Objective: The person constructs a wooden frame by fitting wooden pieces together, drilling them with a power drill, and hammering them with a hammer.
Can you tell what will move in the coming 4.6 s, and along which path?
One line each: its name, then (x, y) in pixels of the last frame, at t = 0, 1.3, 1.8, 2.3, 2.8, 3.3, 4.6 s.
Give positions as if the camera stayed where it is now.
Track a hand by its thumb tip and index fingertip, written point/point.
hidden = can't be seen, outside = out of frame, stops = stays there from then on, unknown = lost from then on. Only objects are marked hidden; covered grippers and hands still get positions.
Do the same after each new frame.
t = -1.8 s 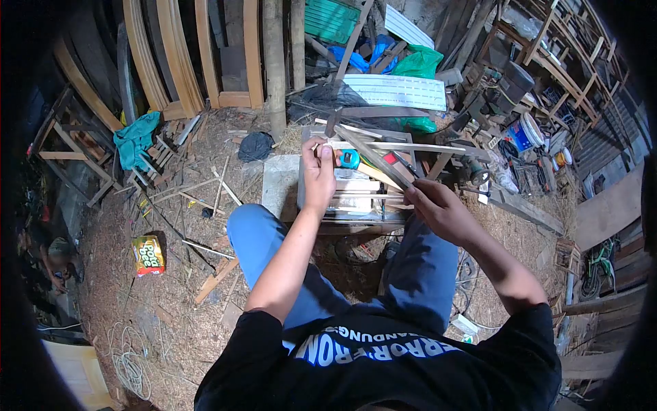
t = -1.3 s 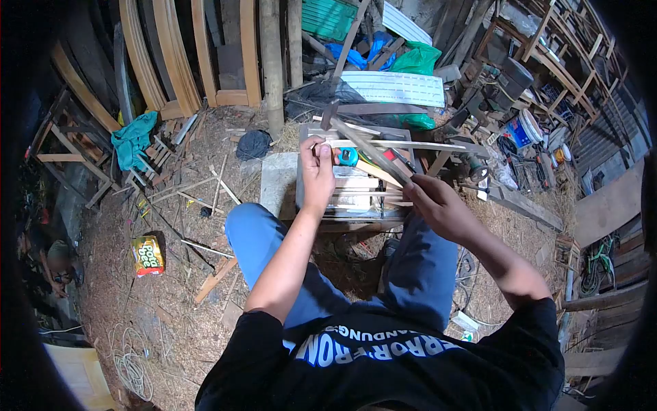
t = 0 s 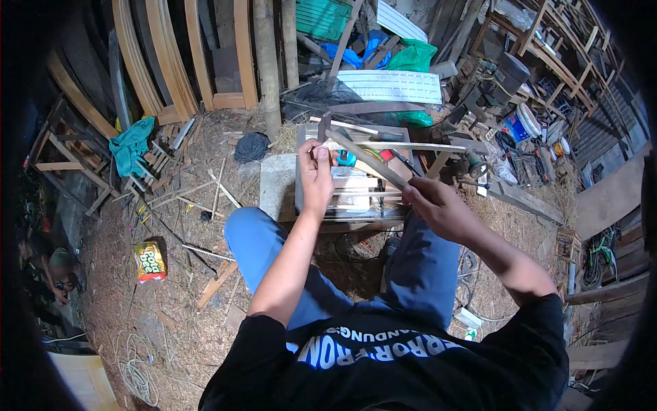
hammer with wooden handle: (361, 154) (365, 148) (363, 154) (366, 139) (362, 142) (355, 152) (372, 117)

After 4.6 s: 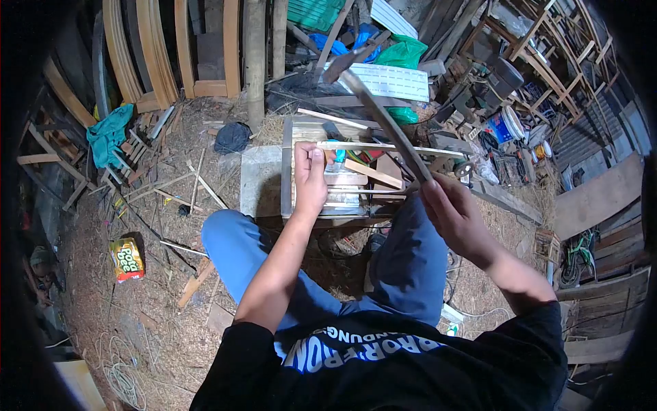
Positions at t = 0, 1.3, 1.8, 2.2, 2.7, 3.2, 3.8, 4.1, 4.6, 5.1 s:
hammer with wooden handle: (382, 116) (369, 146) (367, 155) (366, 159) (369, 148) (373, 139) (365, 162) (411, 125) (415, 119) (373, 137)
rectangular wooden frame: (375, 167) (375, 167) (375, 167) (376, 168) (375, 168) (375, 167) (376, 169) (372, 165) (272, 130) (291, 144)
left hand: (318, 148)/(319, 149) (318, 148)/(322, 145) (319, 150)/(323, 148) (319, 149)/(323, 147) (320, 150)/(323, 148) (320, 151)/(323, 148) (320, 151)/(323, 148) (313, 144)/(316, 141) (183, 130)/(189, 130) (218, 72)/(228, 75)
right hand: (425, 185)/(421, 205) (414, 193)/(414, 210) (413, 195)/(413, 212) (412, 195)/(415, 212) (413, 195)/(414, 213) (416, 191)/(419, 213) (408, 198)/(416, 219) (445, 173)/(441, 196) (422, 154)/(421, 163) (388, 145)/(389, 142)

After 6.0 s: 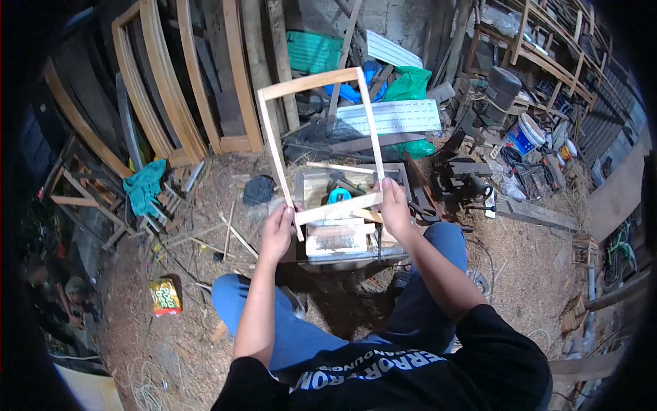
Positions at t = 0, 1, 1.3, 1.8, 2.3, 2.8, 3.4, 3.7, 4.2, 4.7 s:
rectangular wooden frame: (325, 146) (317, 163) (315, 168) (315, 159) (319, 159) (315, 164) (316, 158) (320, 183) (323, 214) (309, 167)
left hand: (291, 208)/(299, 207) (288, 219)/(292, 214) (286, 216)/(290, 211) (288, 217)/(290, 212) (291, 219)/(292, 210) (285, 219)/(287, 209) (289, 224)/(288, 214) (288, 224)/(286, 220) (286, 226)/(285, 217) (295, 226)/(287, 209)
right hand: (387, 179)/(375, 188) (367, 206)/(364, 200) (369, 203)/(365, 194) (366, 206)/(365, 201) (366, 210)/(363, 203) (364, 209)/(360, 205) (363, 207)/(361, 195) (365, 208)/(364, 197) (364, 210)/(366, 206) (362, 208)/(360, 197)

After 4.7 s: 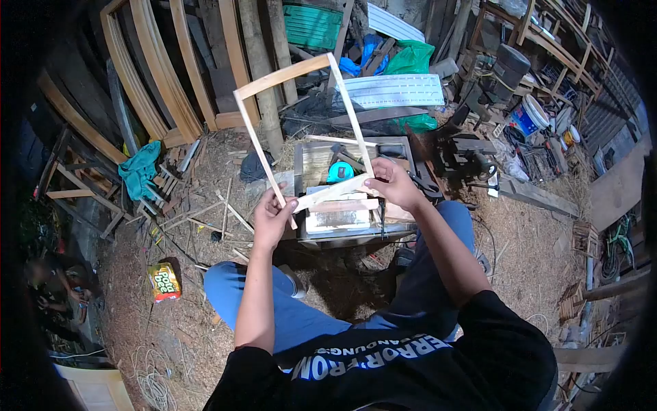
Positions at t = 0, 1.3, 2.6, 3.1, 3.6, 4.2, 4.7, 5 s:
rectangular wooden frame: (309, 139) (274, 138) (275, 129) (284, 132) (294, 122) (288, 119) stops
thin wooden stick: (341, 141) (334, 105) (337, 137) (349, 147) (362, 141) (369, 128) (380, 125) (374, 129)
left hand: (295, 202)/(286, 185) (263, 180)/(257, 172) (267, 199)/(258, 183) (271, 206)/(266, 190) (280, 203)/(282, 188) (284, 192)/(286, 180) (278, 188)/(277, 178) (279, 190)/(276, 178)
right hand: (366, 183)/(364, 171) (360, 121)/(359, 116) (336, 166)/(334, 165) (345, 176)/(345, 170) (354, 169)/(352, 163) (365, 153)/(360, 141) (366, 157)/(365, 148) (364, 165)/(363, 158)

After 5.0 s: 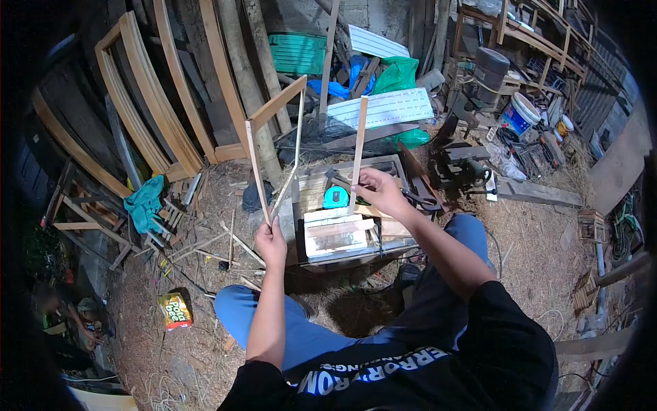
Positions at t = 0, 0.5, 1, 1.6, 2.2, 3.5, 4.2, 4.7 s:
hammer with wooden handle: (348, 185) (348, 185) (348, 185) (348, 185) (348, 185) (348, 185) (363, 197) (350, 180)
rectangular wooden frame: (277, 151) (277, 154) (285, 157) (317, 184) (314, 200) (290, 217) (288, 221) (282, 238)
thin wooden stick: (358, 153) (352, 164) (366, 146) (375, 136) (364, 136) (348, 164) (334, 181) (334, 181)
left hand: (276, 218)/(273, 208) (275, 219)/(273, 212) (272, 224)/(268, 212) (274, 235)/(275, 219) (257, 224)/(255, 218) (275, 201)/(272, 198) (270, 213)/(269, 209) (268, 225)/(265, 223)
right hand: (353, 188)/(352, 181) (349, 202)/(349, 196) (359, 179)/(360, 175) (361, 170)/(359, 157) (364, 163)/(363, 159) (376, 182)/(369, 174) (365, 197)/(370, 191) (349, 183)/(352, 192)

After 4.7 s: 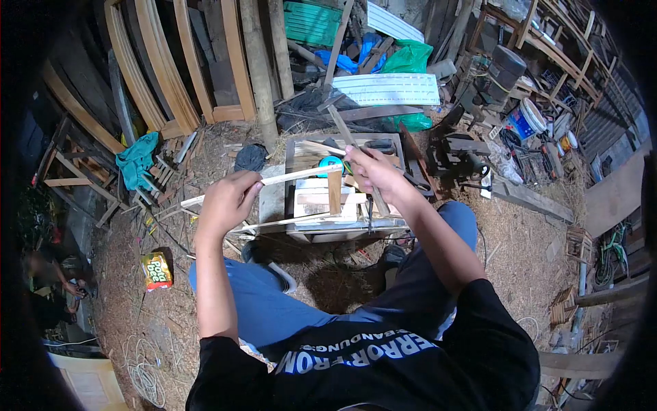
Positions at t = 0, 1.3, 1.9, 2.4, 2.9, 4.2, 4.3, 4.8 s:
hammer with wooden handle: (351, 146) (351, 181) (354, 180) (364, 178) (372, 175) (369, 169) stops
rectangular wooden frame: (272, 199) (265, 200) (264, 199) (265, 200) (263, 201) (212, 197) (211, 198) (206, 175)
left hand: (258, 185)/(256, 182) (296, 177)/(289, 177) (295, 174)/(289, 174) (296, 176)/(291, 174) (294, 177)/(288, 176) (169, 200)/(180, 198) (171, 203)/(182, 200) (195, 219)/(197, 219)
right hand: (348, 151)/(350, 161) (411, 212)/(412, 227) (408, 208)/(414, 222) (411, 206)/(414, 217) (410, 201)/(416, 217) (265, 212)/(261, 211) (262, 208)/(259, 206) (244, 198)/(241, 188)

